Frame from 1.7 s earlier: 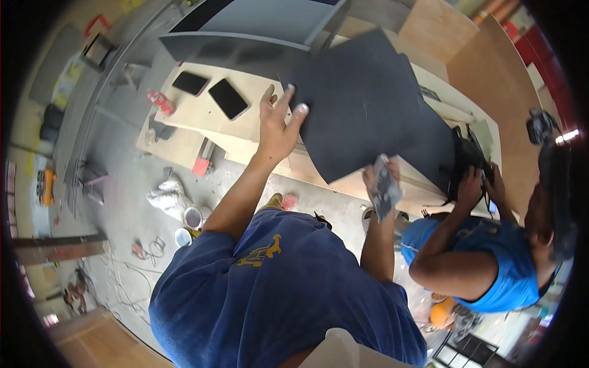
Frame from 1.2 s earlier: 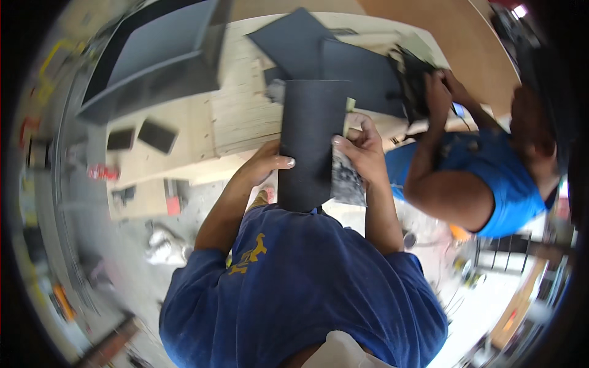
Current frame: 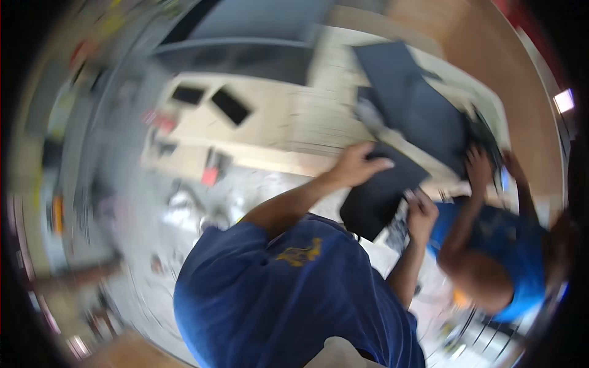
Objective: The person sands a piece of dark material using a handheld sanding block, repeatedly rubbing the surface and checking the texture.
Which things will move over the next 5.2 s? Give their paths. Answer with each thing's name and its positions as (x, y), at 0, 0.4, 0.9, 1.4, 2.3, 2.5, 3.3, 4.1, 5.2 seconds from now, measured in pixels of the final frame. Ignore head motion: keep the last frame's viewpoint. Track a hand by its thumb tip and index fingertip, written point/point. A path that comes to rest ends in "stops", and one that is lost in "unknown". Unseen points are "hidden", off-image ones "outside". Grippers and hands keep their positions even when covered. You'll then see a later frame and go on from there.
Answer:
black sandpaper sheet: (382, 190) (369, 171) (359, 176) (364, 169) (372, 184) (359, 179) (343, 142) (342, 144) (336, 145)
stained metal scraper with wooden grip: (399, 230) (395, 215) (377, 218) (377, 219) (396, 227) (387, 220) (374, 165) (372, 127) (364, 132)
left hand: (388, 162)/(378, 153) (363, 125)/(346, 137) (353, 126)/(340, 136) (351, 131)/(346, 140) (350, 177)/(330, 185) (334, 168)/(311, 176) (337, 143)/(345, 120) (337, 127)/(348, 114) (331, 127)/(343, 114)
right hand: (408, 196)/(407, 190) (399, 173)/(398, 182) (384, 180)/(383, 174) (391, 177)/(386, 182) (396, 191)/(396, 201) (387, 182)/(386, 191) (387, 167)/(401, 161) (360, 135)/(362, 142) (355, 137)/(359, 141)

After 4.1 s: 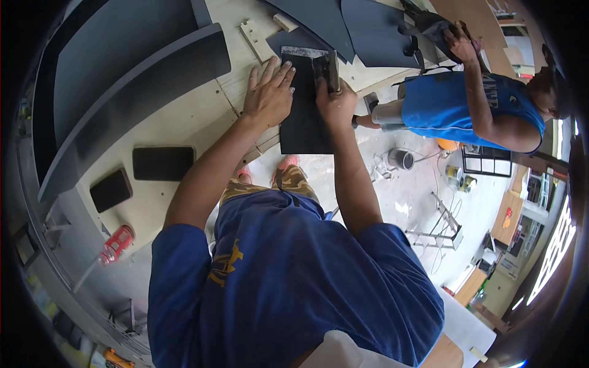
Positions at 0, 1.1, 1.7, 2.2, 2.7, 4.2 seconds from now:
black sandpaper sheet: (306, 104) (297, 108) (292, 102) (307, 108) stops
stained metal scraper with wooden grip: (329, 72) (318, 78) (304, 108) (330, 124) (342, 89) (333, 128)
left hand: (289, 90)/(292, 69) (281, 93)/(284, 72) (280, 91)/(279, 66) (294, 94)/(292, 69) (300, 100)/(297, 74) (300, 97)/(296, 71)
right hand: (321, 86)/(326, 92) (313, 89)/(318, 90) (299, 123)/(306, 125) (322, 128)/(325, 129) (331, 96)/(334, 101) (320, 127)/(325, 125)

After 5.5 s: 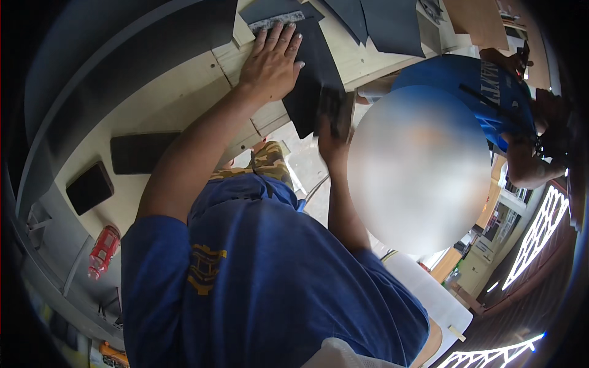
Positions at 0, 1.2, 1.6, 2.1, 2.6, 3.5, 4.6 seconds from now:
black sandpaper sheet: (308, 75) (308, 75) (299, 60) (300, 73) (295, 72) (303, 78) hidden
stained metal scraper with wooden grip: (337, 112) (359, 68) (335, 90) (326, 99) (317, 92) (314, 55) (312, 46)
left hand: (299, 61)/(297, 35) (297, 56)/(295, 30) (309, 84)/(311, 74) (281, 61)/(275, 41) (272, 63)/(262, 42) (273, 61)/(262, 39) unknown
right hand: (325, 111)/(329, 107) (357, 68)/(356, 63) (351, 104)/(378, 84) (332, 111)/(314, 101) (323, 101)/(304, 89) (325, 70)/(306, 54) (308, 35)/(314, 25)

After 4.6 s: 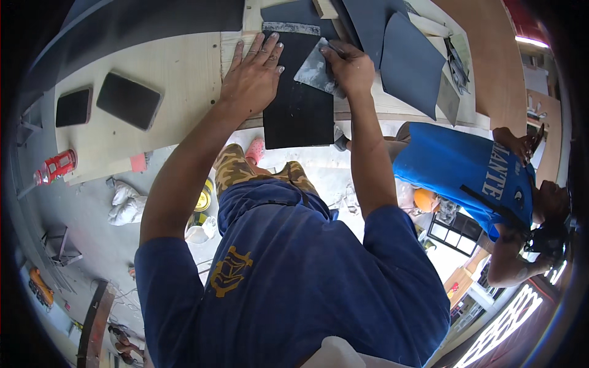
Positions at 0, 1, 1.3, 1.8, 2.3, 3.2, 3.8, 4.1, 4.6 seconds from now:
black sandpaper sheet: hidden (293, 89) (295, 91) (307, 79) stops
stained metal scraper with wooden grip: (321, 69) (311, 118) (325, 79) (333, 80) (335, 125) (336, 79) (340, 63) (342, 74) (341, 59)
right hand: (320, 56)/(331, 51) (311, 89)/(323, 86) (339, 68)/(342, 57) (344, 92)/(356, 71) (326, 133)/(342, 134) (319, 78)/(328, 78) (323, 71)/(329, 74) (325, 73)/(332, 77) (323, 69)/(331, 71)

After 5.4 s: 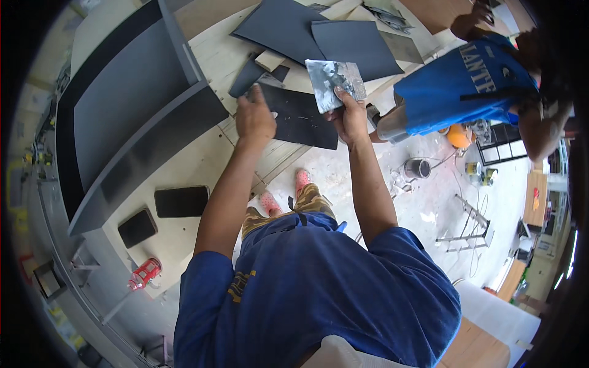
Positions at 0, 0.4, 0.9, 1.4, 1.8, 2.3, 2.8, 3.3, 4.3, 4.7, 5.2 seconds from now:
black sandpaper sheet: (294, 116) (279, 105) (276, 113) (285, 118) (281, 126) (284, 127) (287, 128) (291, 130) (287, 129) (289, 131) (293, 128)
stained metal scraper with wooden grip: (335, 85) (359, 109) (313, 146) (307, 143) (305, 117) (306, 144) (308, 127) (334, 121) (308, 133) (307, 128) (312, 125)
left hand: (266, 110)/(254, 90) (256, 137)/(233, 121) (294, 154)/(290, 141) (273, 139)/(271, 122) (270, 145)/(270, 127) unknown
right hand: (337, 87)/(335, 83) (356, 119)/(370, 106) (322, 157)/(340, 123) (319, 158)/(298, 146) (315, 134)/(298, 125) (319, 151)/(300, 144) (321, 135)/(303, 133) (339, 112)/(335, 90) (305, 131)/(311, 109) (301, 123)/(309, 119) (302, 123)/(312, 116)

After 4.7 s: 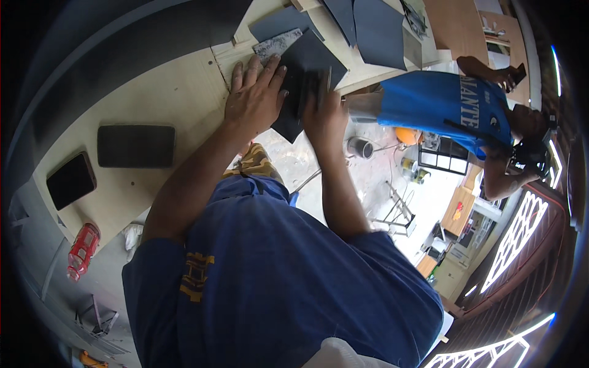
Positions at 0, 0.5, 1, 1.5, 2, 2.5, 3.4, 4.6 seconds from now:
black sandpaper sheet: (297, 85) (304, 84) (303, 90) (302, 84) (304, 87) (308, 89) (304, 89) (304, 86)
stained metal scraper with wooden grip: (318, 90) (324, 89) (332, 53) (349, 45) (333, 93) (337, 87) (328, 94) (313, 121)
left hand: (286, 92)/(284, 67) (288, 92)/(287, 67) (286, 91)/(286, 67) (283, 90)/(284, 65) (305, 73)/(313, 55) stops
right hand: (314, 83)/(324, 82) (315, 83)/(328, 80) (325, 64)/(338, 56) (348, 46)/(360, 48) (327, 91)/(354, 77) (333, 74)/(351, 74) (323, 89)/(352, 88) (321, 134)/(304, 124)

